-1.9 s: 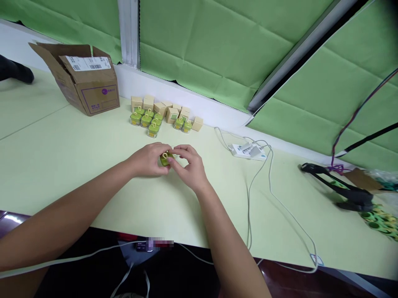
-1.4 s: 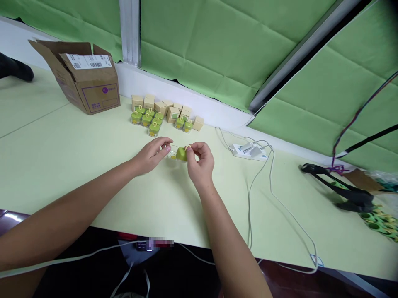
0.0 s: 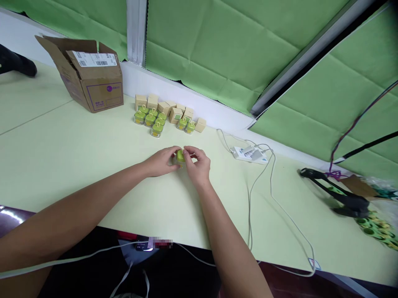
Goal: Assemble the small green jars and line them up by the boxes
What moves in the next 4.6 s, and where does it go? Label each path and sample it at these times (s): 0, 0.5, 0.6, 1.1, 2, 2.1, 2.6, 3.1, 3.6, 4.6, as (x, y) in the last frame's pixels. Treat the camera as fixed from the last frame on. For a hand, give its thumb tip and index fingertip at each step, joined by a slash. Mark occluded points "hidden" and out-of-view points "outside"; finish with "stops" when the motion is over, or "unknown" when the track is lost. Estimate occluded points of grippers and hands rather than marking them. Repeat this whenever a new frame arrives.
green jar lid with yellow loop: (180, 155) (178, 157) (179, 157) (179, 155) (143, 116) (137, 120) (142, 124) (146, 124) stops
clear plastic jar cup: (177, 160) (177, 161) (177, 161) (178, 160) (142, 124) (138, 125) (142, 129) (145, 129) stops
green jar lid: (191, 126) (191, 126) (191, 126) (191, 126) (191, 126) (191, 126) (191, 126) (191, 126) (188, 123) (178, 146)
clear plastic jar cup: (190, 131) (190, 131) (190, 131) (190, 131) (190, 131) (190, 131) (190, 131) (190, 131) (186, 137) (177, 152)
small yellow loop handle: (192, 123) (192, 123) (192, 123) (192, 123) (192, 123) (192, 123) (192, 123) (192, 123) (189, 129) (181, 144)
left hand: (180, 166)/(184, 155) (180, 165)/(184, 154) (180, 165)/(184, 156) (181, 161)/(183, 156) (176, 166)/(167, 167) (176, 167)/(168, 167) (175, 169)/(168, 169) (176, 168)/(168, 170) (172, 158)/(172, 159) (175, 158)/(173, 142)
right hand: (185, 151)/(183, 149) (184, 153)/(182, 153) (183, 154)/(181, 154) (181, 155)/(182, 155) (148, 114)/(147, 117) (142, 115)/(142, 119) (149, 120)/(147, 123) (152, 122)/(151, 124) (190, 123)/(189, 119) (181, 144)/(179, 145)

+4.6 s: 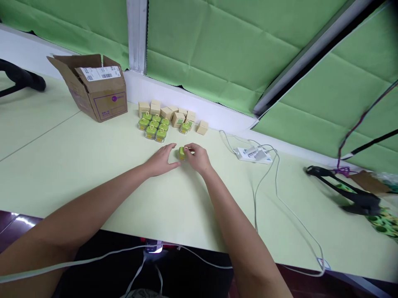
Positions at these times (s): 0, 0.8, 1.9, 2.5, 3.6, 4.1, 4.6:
green jar lid: (182, 151) (188, 157) stops
clear plastic jar cup: (181, 156) (173, 153) hidden hidden hidden hidden hidden
small yellow loop handle: (185, 149) (194, 154) hidden hidden hidden hidden hidden
left hand: (180, 163)/(177, 147) (172, 157)/(174, 142) (180, 162)/(188, 154) (180, 162)/(188, 154) stops
right hand: (185, 149)/(183, 149) (191, 151)/(191, 155) (183, 155)/(180, 150) stops

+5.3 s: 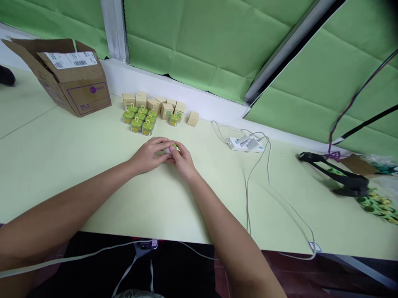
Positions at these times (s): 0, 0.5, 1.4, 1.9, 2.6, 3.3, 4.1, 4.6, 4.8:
left hand: (168, 154)/(176, 144) (167, 155)/(174, 145) (168, 155)/(176, 147) (169, 153)/(174, 148) (166, 155)/(174, 152) (166, 154)/(173, 148) (169, 160)/(183, 151) (168, 161)/(183, 156) (169, 160)/(183, 148)
right hand: (170, 145)/(168, 143) (168, 147)/(166, 144) (172, 145)/(167, 145) (170, 144)/(167, 143) (165, 148)/(164, 145) (167, 146)/(166, 144) (170, 156)/(168, 145) (173, 159)/(167, 148) (172, 155)/(169, 146)

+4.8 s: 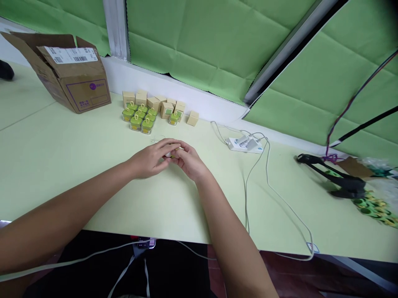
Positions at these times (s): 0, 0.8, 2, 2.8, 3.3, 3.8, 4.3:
white round plastic insert: (168, 155) (168, 146) (168, 150) (169, 149) (167, 148) (165, 155) (166, 157)
left hand: (168, 158)/(183, 146) (170, 152)/(173, 141) (170, 154)/(175, 149) (171, 154)/(175, 150) (170, 152)/(172, 145) (165, 159)/(172, 152) (168, 160)/(173, 156)
right hand: (171, 153)/(168, 143) (177, 141)/(180, 142) (173, 142)/(175, 145) (172, 142)/(175, 146) (175, 142)/(176, 144) (177, 145)/(179, 142) (176, 143)/(181, 141)

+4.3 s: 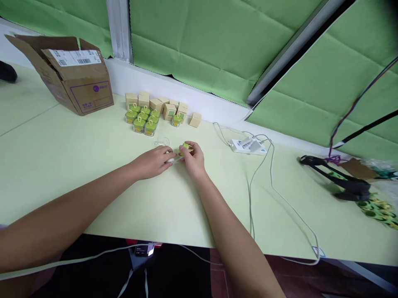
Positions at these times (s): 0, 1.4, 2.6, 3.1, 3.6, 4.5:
green jar lid: (185, 149) (174, 148) (172, 145) (171, 148) (176, 148) (183, 146)
small yellow loop handle: (190, 147) (180, 148) (178, 146) (181, 148) (183, 149) (182, 155)
left hand: (172, 163)/(177, 159) (175, 155)/(178, 140) (169, 147)/(174, 146) (173, 150)/(173, 147) (172, 153)/(168, 152) (170, 149)/(170, 148)
right hand: (180, 145)/(184, 144) (180, 144)/(181, 147) (179, 145)/(177, 143) (177, 146)/(176, 144) (173, 150)/(178, 145) (186, 143)/(182, 137)

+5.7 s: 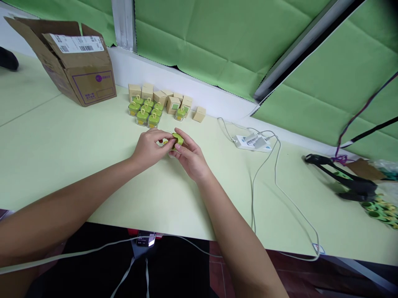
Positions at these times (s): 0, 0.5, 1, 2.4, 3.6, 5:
green jar lid: (177, 139) (178, 140) (176, 141) (178, 141) (175, 145) (173, 148)
left hand: (173, 140)/(175, 141) (173, 141)/(176, 143) (173, 144)/(176, 147) (175, 144)/(177, 142) (177, 148)/(179, 140) (180, 151)/(175, 145)

